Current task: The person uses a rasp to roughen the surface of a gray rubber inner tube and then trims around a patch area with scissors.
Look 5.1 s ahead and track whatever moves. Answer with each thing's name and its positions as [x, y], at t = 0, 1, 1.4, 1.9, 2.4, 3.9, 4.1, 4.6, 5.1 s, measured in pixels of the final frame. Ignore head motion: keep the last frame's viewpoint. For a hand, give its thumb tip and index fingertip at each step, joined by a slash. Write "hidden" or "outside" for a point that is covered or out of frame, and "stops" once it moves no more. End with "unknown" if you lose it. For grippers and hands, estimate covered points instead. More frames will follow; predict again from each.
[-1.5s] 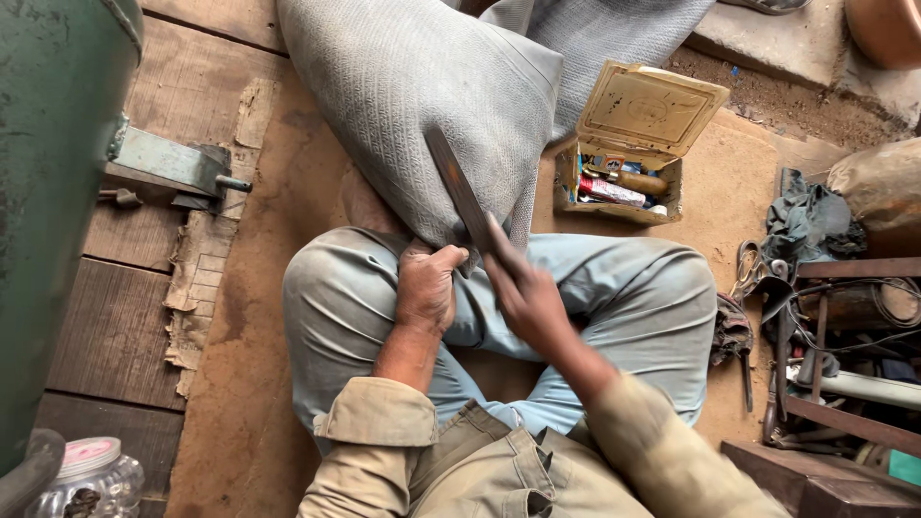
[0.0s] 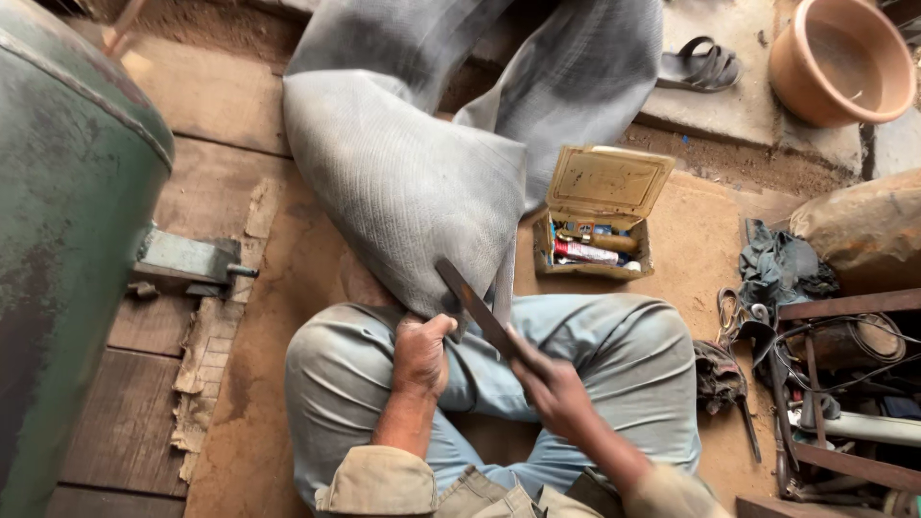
metal rasp: [484, 317] [449, 224] [462, 280] [485, 307] [492, 323] [454, 231] [498, 301] [479, 252] [462, 228]
left hand: [451, 319]/[454, 308] [452, 318]/[455, 310] [455, 323]/[458, 314] [461, 322]/[462, 324] stops
right hand: [513, 357]/[505, 319] [479, 288]/[479, 251] [493, 335]/[493, 296] [503, 357]/[503, 317] [515, 367]/[513, 328] [479, 293]/[482, 256] [519, 345]/[517, 310] [499, 310]/[501, 275] [483, 287]/[486, 253]

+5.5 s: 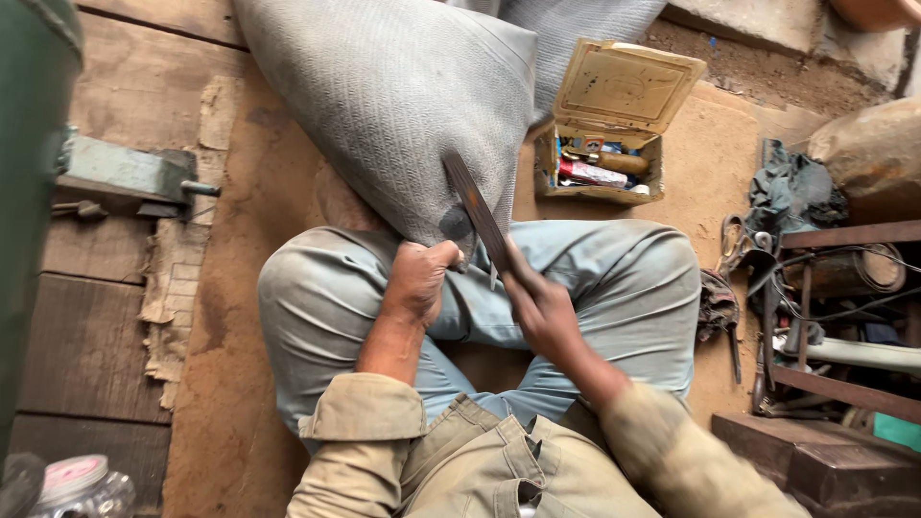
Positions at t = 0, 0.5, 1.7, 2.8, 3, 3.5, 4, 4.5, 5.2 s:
metal rasp: [484, 223] [503, 255] [743, 191] [501, 187] [501, 185] [507, 180] [583, 185] [531, 184] [473, 182]
gray rubber inner tube: [403, 89] [400, 90] [410, 95] [424, 95] [425, 99] [423, 99] [422, 90] stops
left hand: [460, 253]/[462, 253] [457, 253]/[460, 254] [436, 220]/[449, 203] [442, 198]/[434, 184] [437, 202]/[433, 191] [432, 207]/[449, 203] [438, 201]/[448, 190] [443, 198]/[446, 189] [429, 198]/[444, 203]
right hand: [508, 281]/[510, 240] [528, 297]/[524, 258] [674, 221]/[654, 217] [511, 241]/[520, 259] [511, 240]/[520, 256] [516, 237]/[519, 250] [584, 216]/[563, 191] [539, 240]/[525, 233] [491, 236]/[497, 191]

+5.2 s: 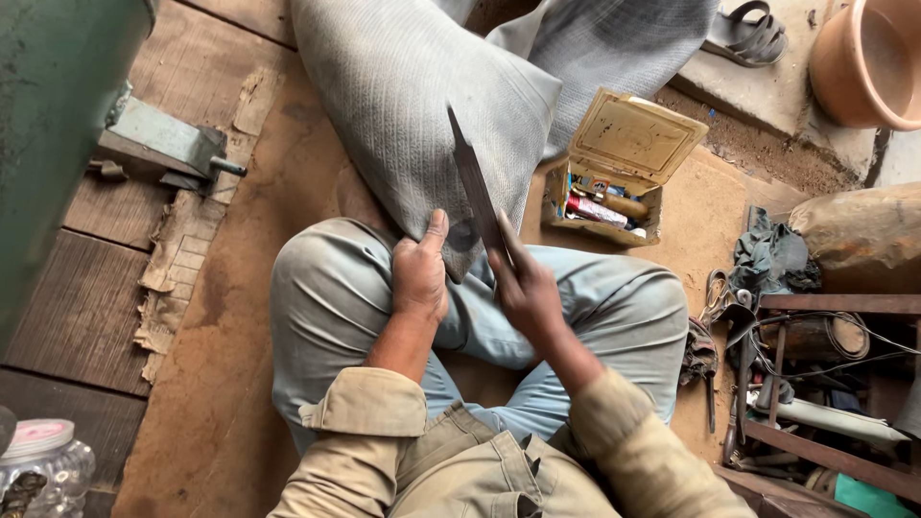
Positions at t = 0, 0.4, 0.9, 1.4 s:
metal rasp: [481, 204] [486, 253] [481, 258] [483, 245]
right hand: [491, 257]/[502, 216] [500, 303]/[505, 262] [491, 307]/[497, 267] [496, 293]/[502, 256]

